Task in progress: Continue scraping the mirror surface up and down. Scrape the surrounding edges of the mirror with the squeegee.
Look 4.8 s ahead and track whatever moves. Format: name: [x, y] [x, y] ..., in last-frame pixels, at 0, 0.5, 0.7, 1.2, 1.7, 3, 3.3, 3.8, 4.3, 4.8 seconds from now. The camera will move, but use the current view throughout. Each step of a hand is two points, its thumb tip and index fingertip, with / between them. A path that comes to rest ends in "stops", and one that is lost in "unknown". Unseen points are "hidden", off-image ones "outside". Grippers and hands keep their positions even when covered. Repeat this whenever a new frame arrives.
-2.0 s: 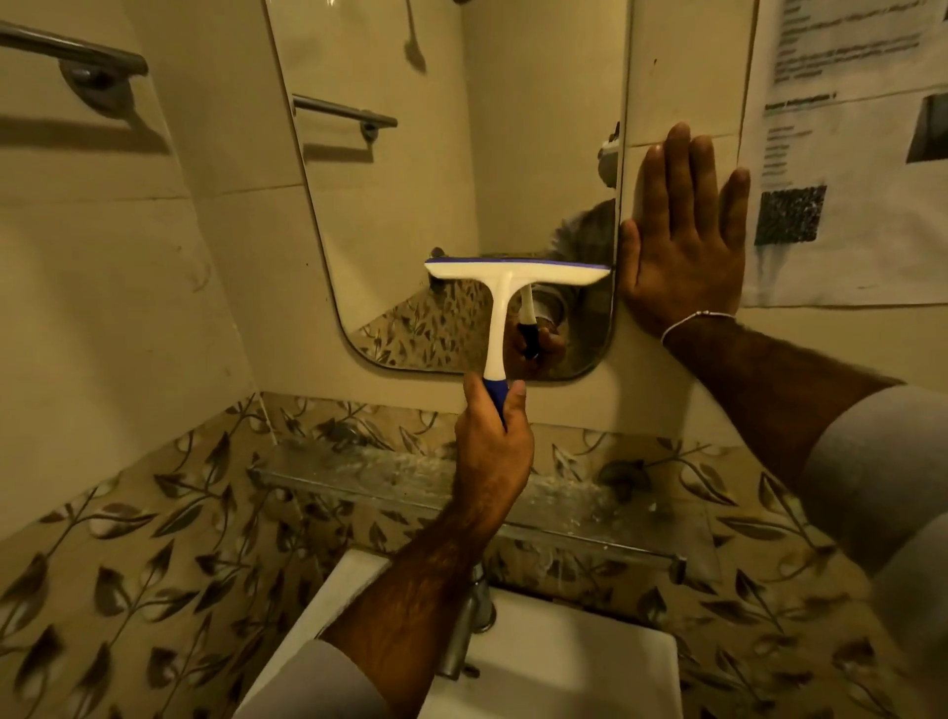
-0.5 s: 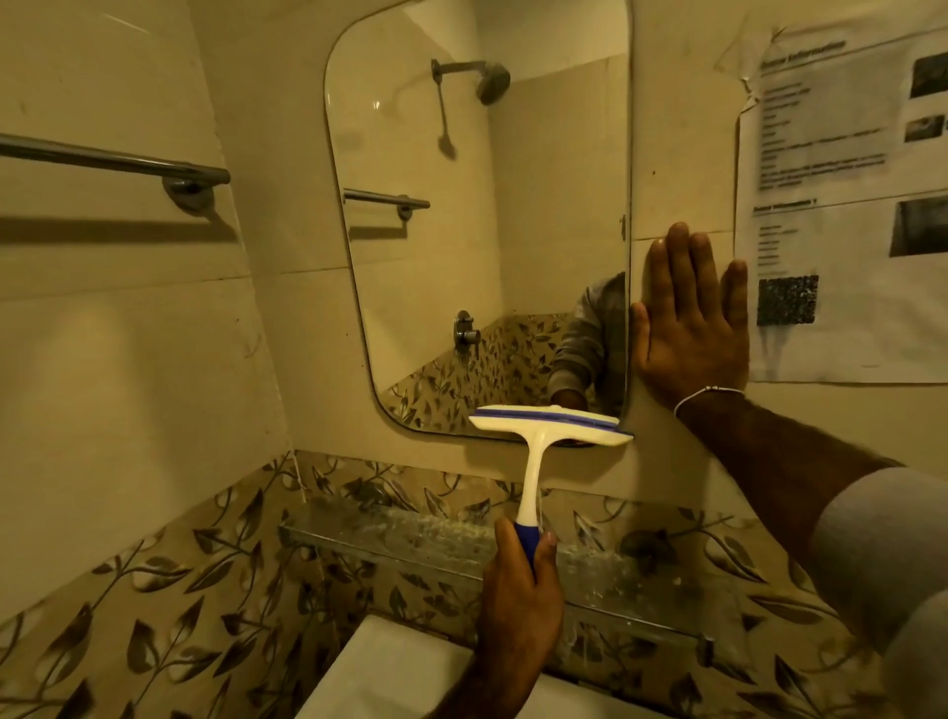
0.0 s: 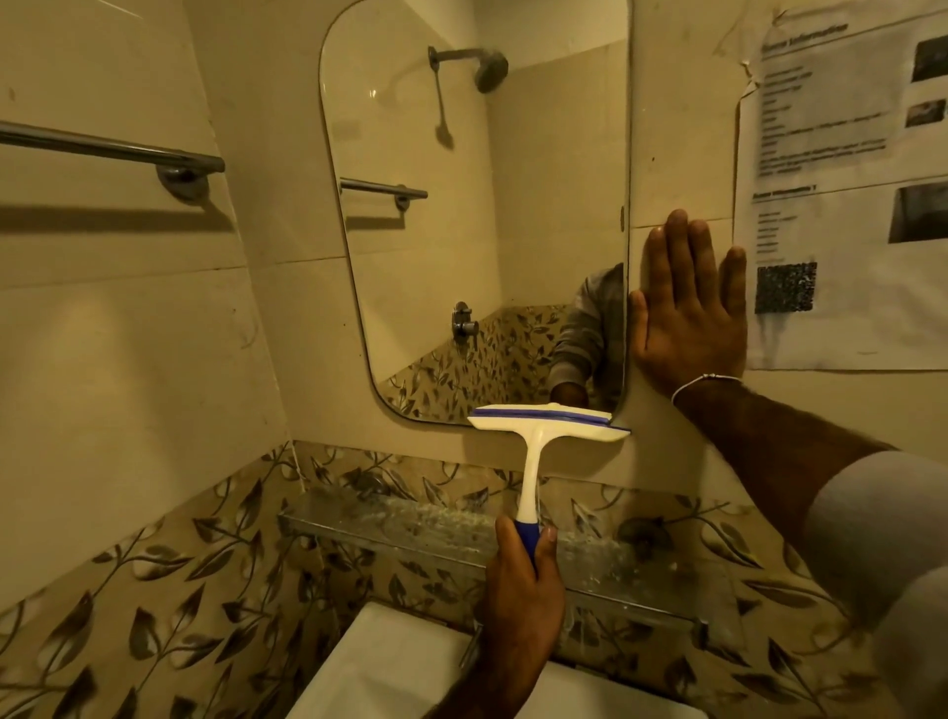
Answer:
white squeegee with blue handle: [530, 480] [531, 483] [532, 484] [529, 493] [514, 496] [437, 245] [417, 155] [383, 121] [310, 66] [339, 65]
left hand: [556, 530]/[526, 516] [562, 526]/[529, 519] [561, 533]/[532, 522] [562, 537]/[537, 540] [539, 529]/[514, 540] [463, 285]/[437, 280] [445, 191]/[412, 160] [405, 157]/[402, 96] [354, 46]/[310, 52] [363, 74]/[315, 40]
right hand: [638, 288]/[668, 224] [636, 288]/[667, 224] [635, 286]/[665, 224] [634, 296]/[664, 236] [640, 300]/[668, 237] [641, 305]/[668, 241] [641, 306]/[668, 242] [638, 300]/[666, 243] [633, 300]/[656, 243] [421, 122]/[422, 141]

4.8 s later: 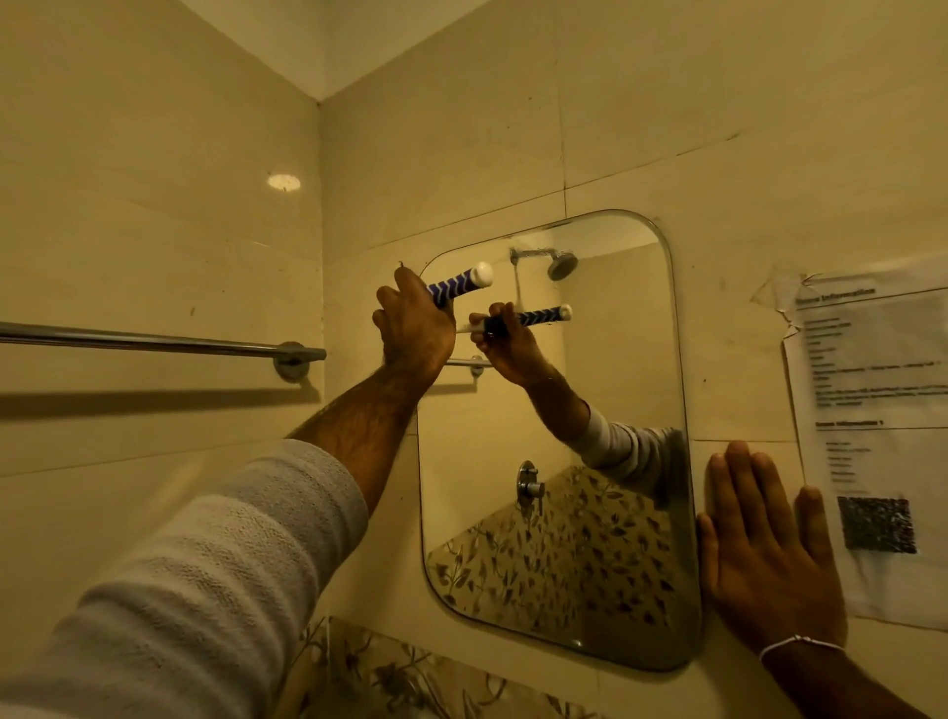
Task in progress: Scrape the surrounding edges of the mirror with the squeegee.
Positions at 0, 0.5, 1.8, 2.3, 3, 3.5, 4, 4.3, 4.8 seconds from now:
white squeegee with blue handle: [430, 297] [466, 287] [468, 304] [539, 294] [671, 280] [718, 283] [740, 281] [749, 284] [775, 281]
left hand: [447, 303]/[414, 280] [477, 304]/[457, 261] [486, 324]/[466, 288] [557, 317]/[531, 273] [698, 290]/[680, 249] [749, 289]/[731, 241] [770, 283]/[750, 233] [786, 285]/[765, 236] [800, 288]/[785, 238]
right hand: [489, 329]/[489, 341] [704, 512]/[724, 450] stops

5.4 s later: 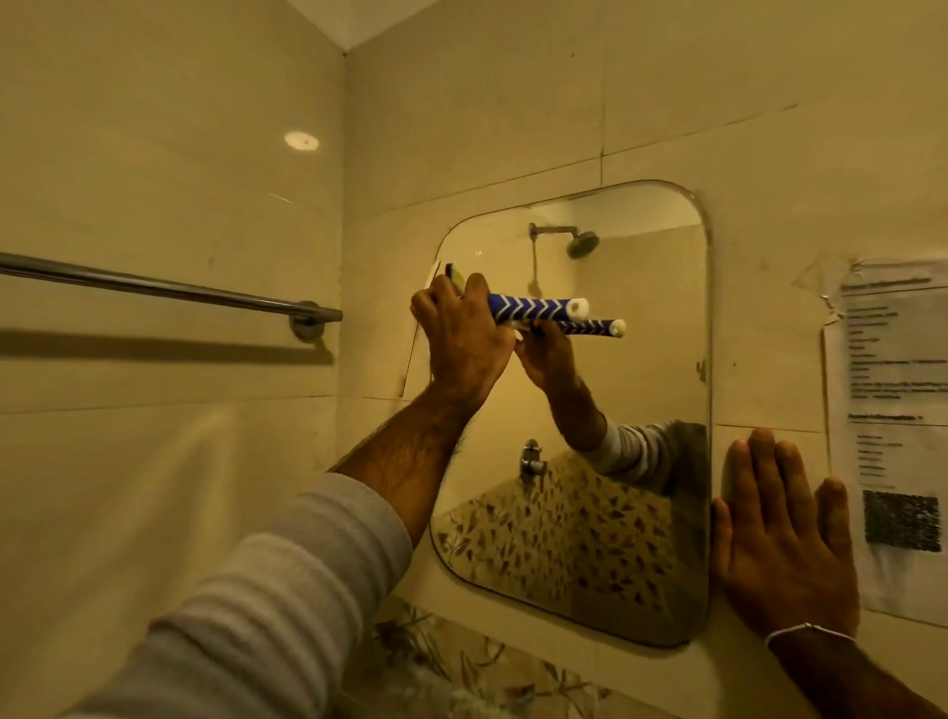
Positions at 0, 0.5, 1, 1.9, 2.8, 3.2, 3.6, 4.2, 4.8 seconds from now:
white squeegee with blue handle: [477, 308] [482, 335] [504, 345] [795, 369] [707, 400] [498, 401] [474, 425] [500, 433] [692, 480]
left hand: [503, 321]/[481, 292] [497, 356]/[474, 321] [511, 368]/[494, 327] [843, 394]/[795, 345] [745, 427]/[706, 377] [513, 415]/[500, 389] [492, 440]/[475, 414] [525, 451]/[503, 418] [726, 501]/[695, 453]

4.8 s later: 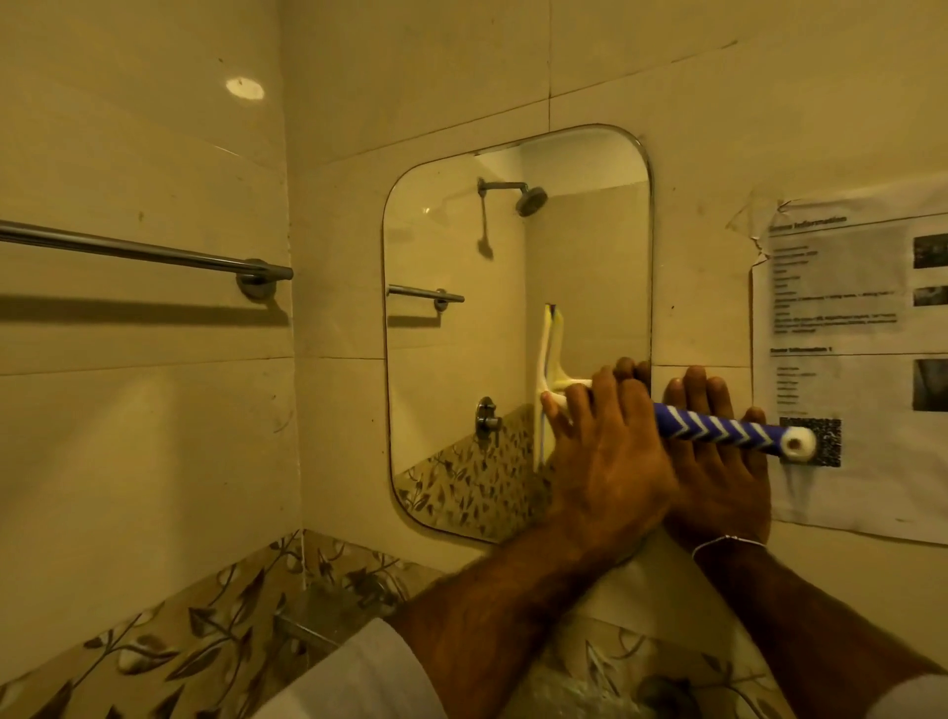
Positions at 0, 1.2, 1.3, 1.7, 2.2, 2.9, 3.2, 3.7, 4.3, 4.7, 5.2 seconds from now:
white squeegee with blue handle: [630, 415] [580, 431] [537, 423] [431, 436] [457, 456] [626, 506] [682, 537] [721, 571] [612, 546] [476, 509] [449, 526]
left hand: [659, 432]/[633, 391] [594, 453]/[587, 423] [546, 438]/[540, 416] [446, 450]/[433, 430] [473, 477]/[458, 455] [642, 531]/[631, 497] [703, 562]/[683, 519] [729, 601]/[718, 546] [623, 562]/[619, 538] [483, 520]/[479, 498] [463, 551]/[451, 522]

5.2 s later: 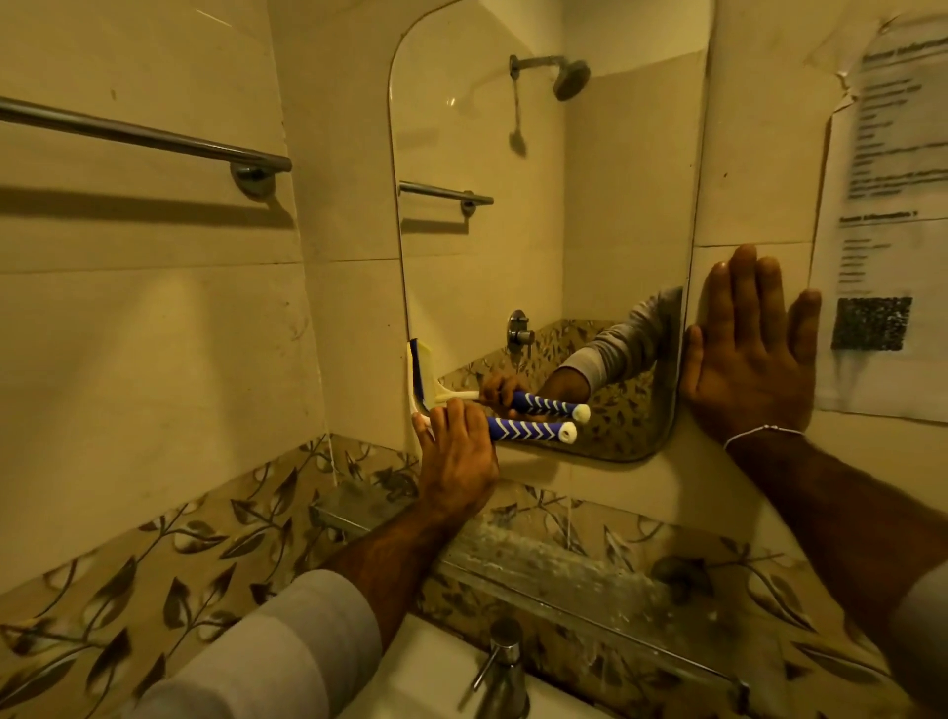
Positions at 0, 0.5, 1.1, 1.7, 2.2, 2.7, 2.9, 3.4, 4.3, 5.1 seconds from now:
white squeegee with blue handle: [471, 426] [548, 465] [706, 552] [725, 572] [730, 571] [567, 425] [504, 333] [446, 181] [729, 54] [812, 76]
left hand: [486, 448]/[473, 421] [567, 496]/[554, 457] [728, 569]/[715, 544] [737, 582]/[728, 558] [740, 578]/[738, 562] [575, 430]/[582, 419] [505, 336]/[512, 326] [450, 195]/[447, 172] [744, 74]/[744, 22] [836, 99]/[832, 44]

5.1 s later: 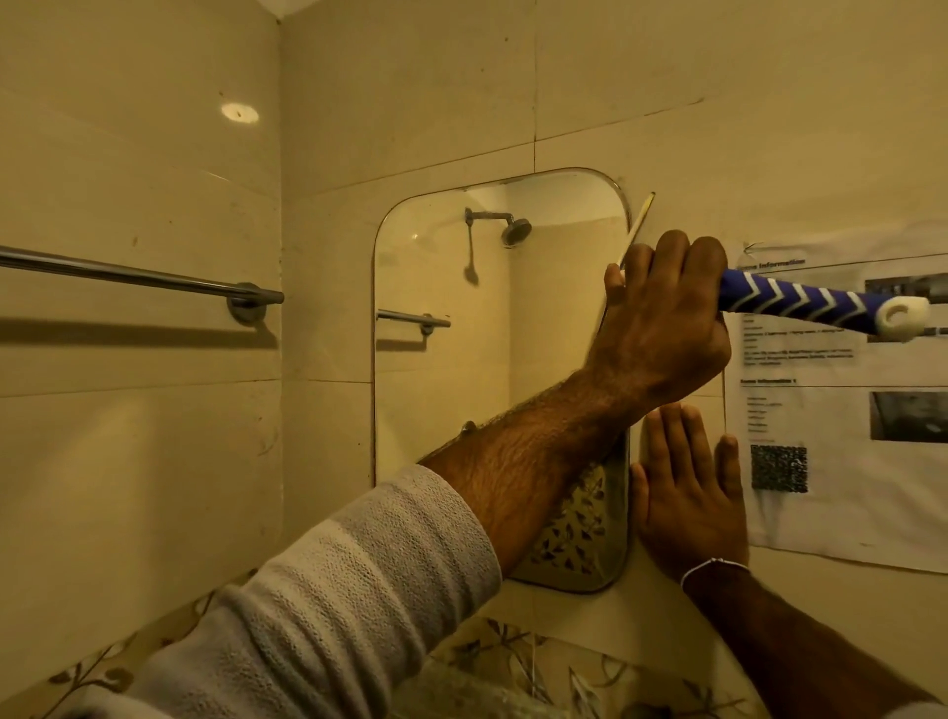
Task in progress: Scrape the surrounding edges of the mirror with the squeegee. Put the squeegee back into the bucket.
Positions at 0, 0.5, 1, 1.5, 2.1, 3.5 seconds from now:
white squeegee with blue handle: [696, 288] [709, 359] [680, 490] [824, 670] outside hidden
left hand: [715, 305]/[706, 269] [718, 375]/[718, 345] [683, 524]/[727, 490] [804, 689]/[845, 616] outside unknown
right hand: [639, 462]/[665, 406] [639, 463]/[656, 413] [733, 504]/[698, 500] outside outside unknown

